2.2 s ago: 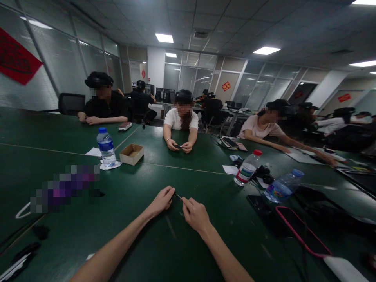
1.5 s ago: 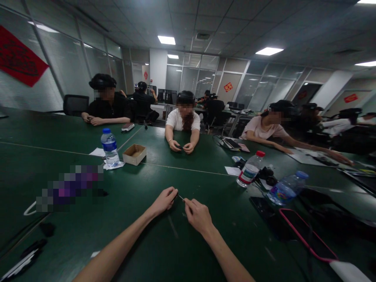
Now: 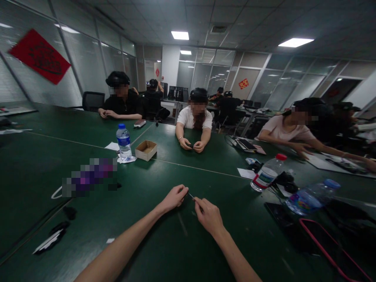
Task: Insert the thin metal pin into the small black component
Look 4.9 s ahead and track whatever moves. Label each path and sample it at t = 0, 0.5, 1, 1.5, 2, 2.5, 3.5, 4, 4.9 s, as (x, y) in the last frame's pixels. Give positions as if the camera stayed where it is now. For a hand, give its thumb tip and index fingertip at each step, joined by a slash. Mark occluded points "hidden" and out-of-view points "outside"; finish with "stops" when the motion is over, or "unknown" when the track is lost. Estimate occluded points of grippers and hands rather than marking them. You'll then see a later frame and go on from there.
thin metal pin tool with black handle: (194, 199) (194, 199) (194, 199) (195, 201) (195, 204) (195, 207) (193, 203) (192, 206) (194, 202)
small black component: (185, 196) (185, 195) (185, 195) (186, 198) (184, 200) (182, 203) (184, 198) (181, 202) (181, 194)
left hand: (188, 187)/(185, 193) (188, 187)/(185, 193) (188, 187)/(185, 193) (190, 189)/(190, 198) (190, 192)/(192, 200) (190, 196)/(192, 205) (188, 190)/(191, 199) (188, 195)/(191, 204) (184, 186)/(187, 194)
right hand: (198, 202)/(193, 199) (197, 203)/(194, 199) (197, 202)/(194, 198) (198, 206)/(194, 200) (198, 208)/(194, 203) (199, 210)/(193, 207) (196, 209)/(192, 200) (196, 212)/(191, 204) (197, 207)/(193, 205)

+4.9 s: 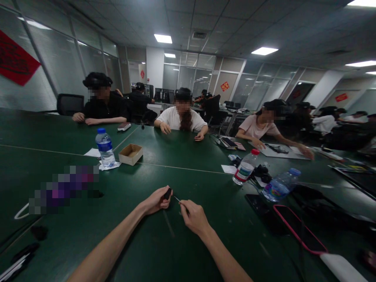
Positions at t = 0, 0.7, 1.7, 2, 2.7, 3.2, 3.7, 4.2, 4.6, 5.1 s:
left hand: (169, 186)/(172, 195) (168, 194)/(174, 193) (172, 193)/(173, 186) (172, 193)/(174, 188) (168, 185)/(172, 192) (170, 187)/(172, 191) (171, 189)/(169, 194) (171, 191)/(169, 196) stops
right hand: (183, 206)/(179, 204) (183, 205)/(180, 205) (187, 206)/(182, 195) (185, 204)/(181, 199) (182, 204)/(180, 195) (182, 204)/(179, 197) (181, 206)/(179, 201) (180, 207)/(178, 202) stops

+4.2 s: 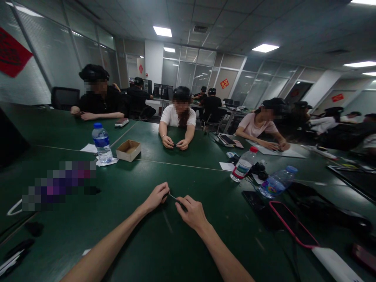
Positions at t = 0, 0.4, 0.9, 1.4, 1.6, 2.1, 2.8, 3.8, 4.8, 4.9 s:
left hand: (170, 187)/(168, 192) (171, 188)/(169, 193) (172, 188)/(169, 193) (173, 188)/(170, 193) (172, 187)/(171, 195) (173, 188)/(173, 196) (173, 194)/(170, 204) (170, 186)/(170, 194) stops
right hand: (178, 203)/(177, 198) (179, 203)/(177, 200) (180, 202)/(178, 200) (182, 200)/(180, 199) (182, 200)/(181, 203) (182, 199)/(182, 202) (180, 202)/(181, 206) (180, 200)/(180, 203) stops

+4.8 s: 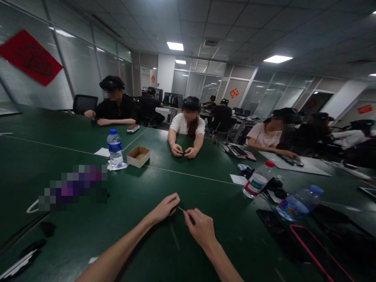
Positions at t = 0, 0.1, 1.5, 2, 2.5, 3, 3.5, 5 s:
small black component: (174, 208) (174, 208) (174, 207) (172, 208) (174, 211) (175, 213) (175, 216) (174, 212)
left hand: (180, 198)/(177, 205) (180, 198)/(177, 205) (179, 197)/(181, 207) (177, 197)/(183, 207) (180, 199)/(181, 214) (182, 204)/(182, 217) (183, 208)/(179, 221) (182, 202)/(182, 215)
right hand: (188, 212)/(187, 215) (188, 212)/(187, 215) (187, 214)/(185, 212) (186, 216)/(183, 209) (187, 214)/(187, 217) (187, 216)/(187, 220) (187, 217)/(189, 222) (189, 215)/(189, 219)

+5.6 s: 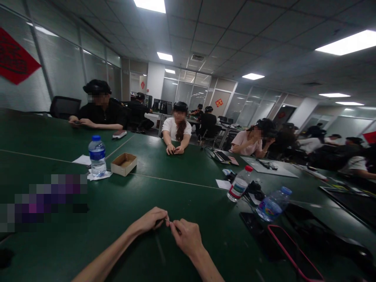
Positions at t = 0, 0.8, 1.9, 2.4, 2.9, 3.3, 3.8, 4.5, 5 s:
thin metal pin tool with black handle: (173, 225) (172, 227) (173, 222) (172, 221) (170, 223) (170, 226) (163, 234) (176, 222) (182, 218)
small black component: (160, 222) (158, 222) (159, 218) (160, 215) (158, 217) (157, 221) (157, 218) (154, 209) (160, 227)
small black cover piece: hidden hidden hidden hidden hidden hidden (153, 226) (170, 257) (170, 257)
left hand: (168, 211)/(168, 224) (167, 212)/(167, 227) (166, 206)/(168, 219) (166, 204)/(163, 211) (166, 206)/(162, 212) (167, 212)/(161, 215) (166, 209)/(162, 213) (158, 197)/(160, 205) (173, 215)/(171, 220)
right hand: (173, 223)/(174, 227) (172, 226)/(174, 230) (174, 222)/(175, 225) (174, 221)/(174, 225) (172, 224)/(172, 228) (171, 227)/(172, 228) (167, 232)/(169, 235) (176, 220)/(173, 224) (180, 216)/(177, 219)

